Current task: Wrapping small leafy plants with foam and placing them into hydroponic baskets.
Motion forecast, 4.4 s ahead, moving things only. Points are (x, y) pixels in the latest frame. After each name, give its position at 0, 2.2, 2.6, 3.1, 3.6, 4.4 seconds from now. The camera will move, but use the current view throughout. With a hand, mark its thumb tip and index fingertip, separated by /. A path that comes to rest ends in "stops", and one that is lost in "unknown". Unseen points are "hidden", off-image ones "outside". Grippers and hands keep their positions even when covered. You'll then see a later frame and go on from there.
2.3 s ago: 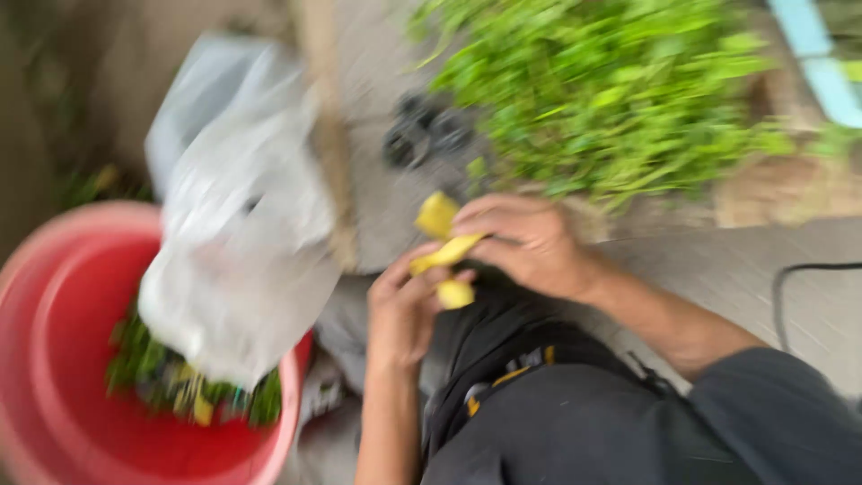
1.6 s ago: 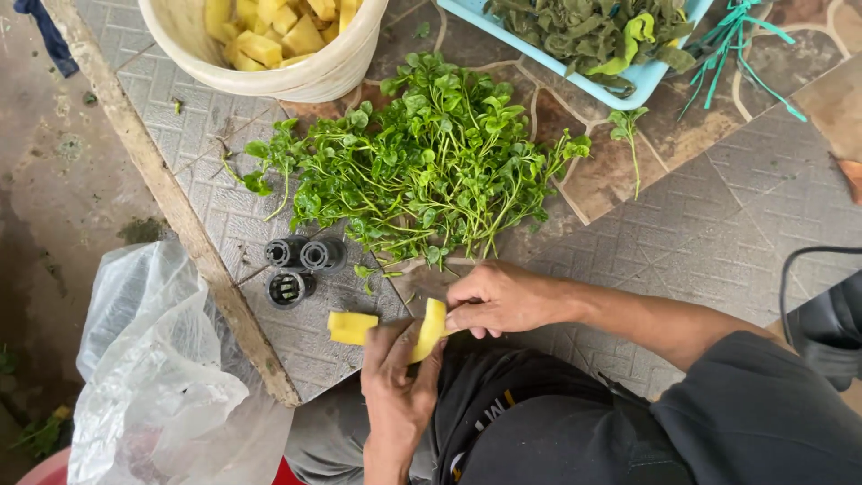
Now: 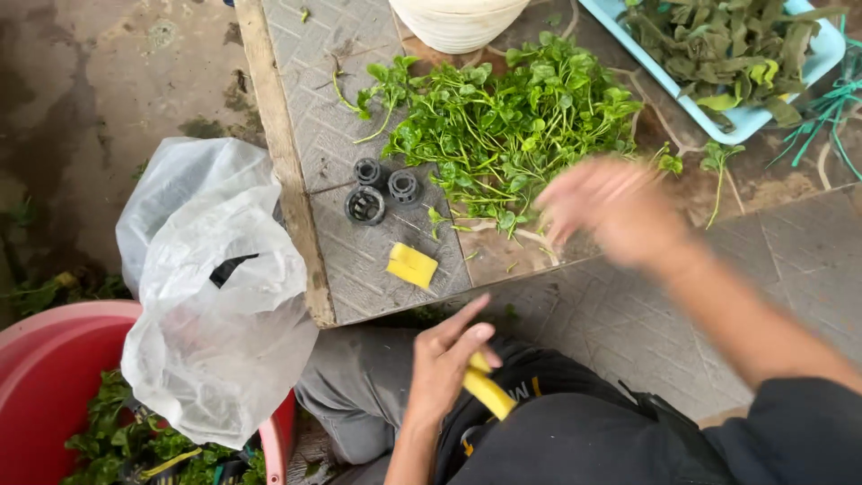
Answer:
long yellow foam strip: (485, 387) (449, 367) (462, 358) (402, 365) (351, 406) (437, 426)
olive green cloth wick strip: hidden hidden hidden (409, 321) (326, 370) (400, 362)
left hand: (487, 330)/(489, 303) (450, 328)/(448, 310) (452, 313)/(457, 317) (380, 327)/(386, 325) (320, 380)/(329, 374) (422, 387)/(425, 377)
right hand: (552, 202)/(548, 197) outside/(745, 15) (453, 314)/(411, 265) (445, 324)/(433, 315) (347, 281)/(342, 276) (361, 321)/(352, 319)

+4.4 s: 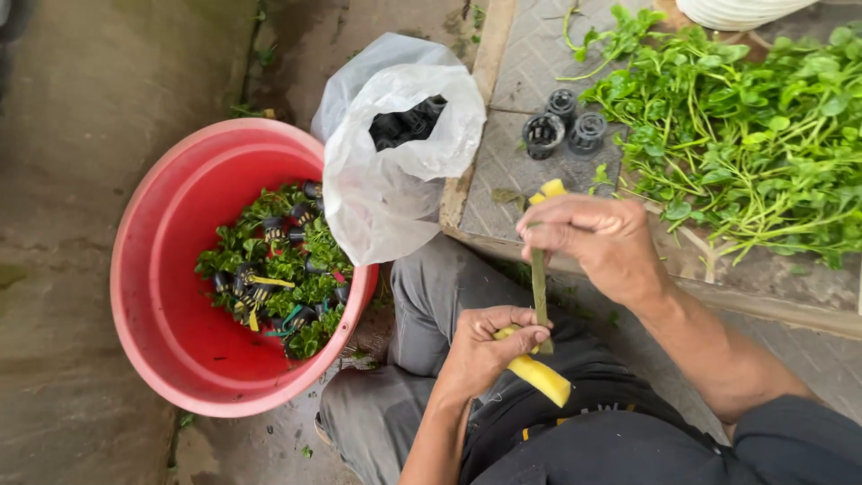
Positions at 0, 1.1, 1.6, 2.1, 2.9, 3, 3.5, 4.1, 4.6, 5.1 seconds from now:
long yellow foam strip: (533, 370) (491, 312) (502, 291) (513, 302) (526, 297) (519, 303) (529, 296) (579, 263) (590, 280) (629, 281)
olive green cloth wick strip: (540, 294) hidden hidden hidden (537, 314) (532, 321) (536, 311) (578, 288) hidden hidden
bunch of leafy green sprigs: hidden hidden hidden hidden hidden hidden (689, 170) (540, 241) (542, 255) (613, 233)
left hand: (538, 331)/(544, 326) (468, 301)/(465, 254) (472, 293)/(485, 256) (484, 315)/(498, 303) (515, 306)/(516, 295) (509, 305)/(509, 292) (522, 298)/(527, 281) (565, 283)/(567, 263) (571, 289)/(578, 275) (607, 289)/(607, 271)
right hand: (538, 235)/(530, 230) (544, 316)/(533, 310) (520, 315)/(512, 302) (528, 307)/(518, 293) (576, 280)/(572, 262) (648, 234)/(648, 216) (708, 216)/(714, 204) (599, 295)/(598, 287) (593, 305)/(585, 297) (605, 307)/(608, 299)

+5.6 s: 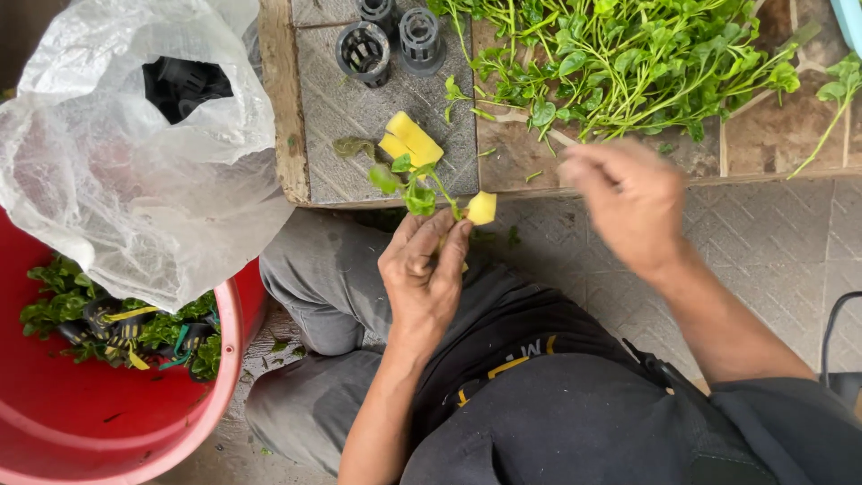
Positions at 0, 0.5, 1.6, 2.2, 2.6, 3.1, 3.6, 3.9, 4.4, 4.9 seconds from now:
long yellow foam strip: (478, 212) (464, 225) (463, 199) (449, 217) (447, 221) (441, 206) (423, 172) (432, 185) (442, 178) (480, 166)
bunch of leafy green sprigs: (420, 186) (405, 189) (407, 185) (395, 192) (395, 192) (384, 180) (370, 167) (372, 181) (371, 191) (408, 225)
left hand: (467, 227)/(461, 211) (458, 230)/(456, 219) (454, 230)/(450, 219) (440, 228)/(440, 228) (442, 231)/(441, 228) (433, 218)/(429, 212) (414, 200)/(416, 195) (421, 215)/(421, 204) (423, 207)/(423, 203) (456, 206)/(454, 194)
right hand: (566, 170)/(565, 154) (593, 122)/(594, 133) (470, 225)/(465, 211) (544, 94)/(538, 85) (540, 19)/(535, 36) (589, 30)/(588, 12) (464, 208)/(463, 194) (458, 219)/(459, 208) (462, 210)/(466, 204) (483, 189)/(476, 181)

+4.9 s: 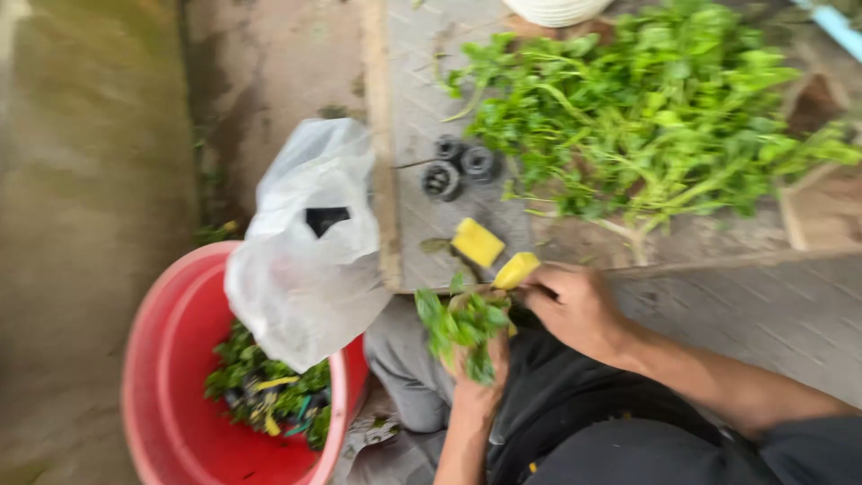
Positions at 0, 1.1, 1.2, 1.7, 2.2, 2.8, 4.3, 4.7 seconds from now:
long yellow foam strip: (513, 272) (536, 320) (535, 320) (535, 322) (543, 322) (523, 299) (506, 312) (500, 308)
bunch of leafy green sprigs: (465, 325) (482, 328) (480, 328) (481, 330) (489, 328) (472, 293) (454, 311) (459, 309)
left hand: (498, 306)/(496, 297) (523, 338)/(523, 333) (523, 338)/(522, 334) (521, 340)/(519, 335) (530, 339)/(529, 336) (509, 311)/(520, 320) (497, 318)/(499, 311) (498, 319)/(496, 313)
right hand: (525, 288)/(519, 282) (661, 168)/(662, 176) (636, 192)/(640, 185) (692, 186)/(701, 213) (668, 209)/(661, 210) (552, 288)/(557, 284) (520, 308)/(518, 301) (517, 318)/(522, 308)

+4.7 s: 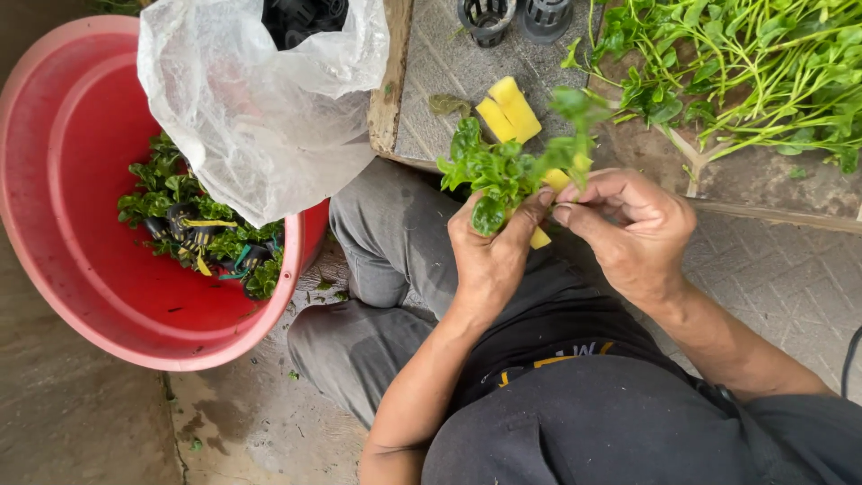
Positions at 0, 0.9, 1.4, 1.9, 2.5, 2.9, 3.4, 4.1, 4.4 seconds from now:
long yellow foam strip: (552, 189) (563, 186) (552, 183) (519, 175) (537, 182) (507, 242) (395, 266) (419, 239) (437, 232)
olive green cloth wick strip: hidden hidden hidden hidden hidden hidden (411, 272) (436, 246) (453, 239)
bunch of leafy green sprigs: (496, 172) (497, 169) (495, 174) (458, 177) (488, 214) (447, 275) (323, 320) (343, 282) (359, 269)
left hand: (545, 201)/(542, 193) (539, 202)/(541, 198) (538, 207)/(537, 198) (514, 192)/(512, 186) (520, 236)/(519, 220) (498, 295)/(488, 270) (388, 294)/(381, 284) (410, 266)/(401, 255) (428, 258)/(416, 246)
right hand: (565, 207)/(578, 197) (558, 213)/(568, 204) (561, 224)/(558, 207) (554, 218)/(561, 204) (541, 251)/(547, 255) (532, 283)/(533, 278) (513, 207)/(511, 204) (555, 200)/(540, 188) (614, 202)/(588, 186)

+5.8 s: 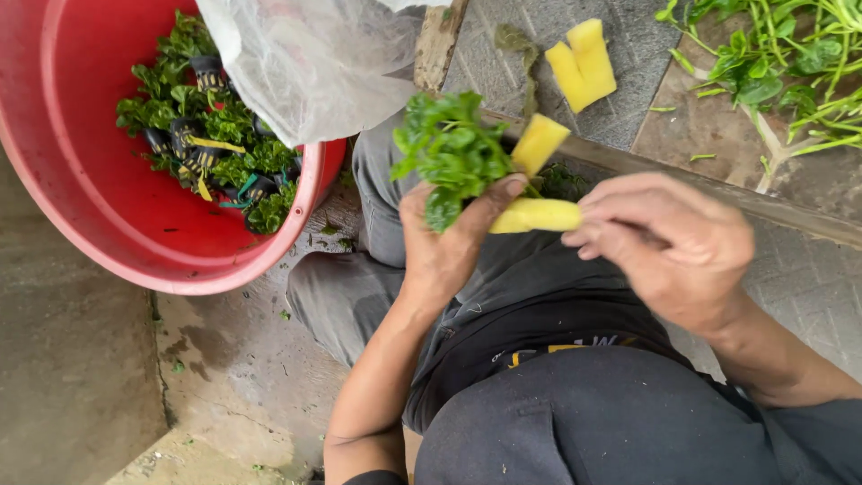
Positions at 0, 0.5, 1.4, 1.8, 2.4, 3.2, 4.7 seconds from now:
long yellow foam strip: (535, 193) (565, 195) (572, 217) (570, 200) (556, 195) (551, 214) (535, 217)
bunch of leafy green sprigs: (454, 152) (480, 174) (502, 177) (514, 165) (513, 148) (580, 153) (556, 174)
left hand: (515, 186)/(513, 177) (540, 206)/(535, 195) (552, 224)/(550, 200) (526, 217)/(526, 197) (524, 198)/(517, 180) (546, 198)/(541, 186) (524, 224)/(520, 205)
right hand: (594, 216)/(590, 209) (597, 204)/(606, 162) (587, 196)/(585, 173) (566, 209)/(576, 183) (559, 205)/(561, 181) (565, 189)/(571, 174) (565, 194)/(563, 188)

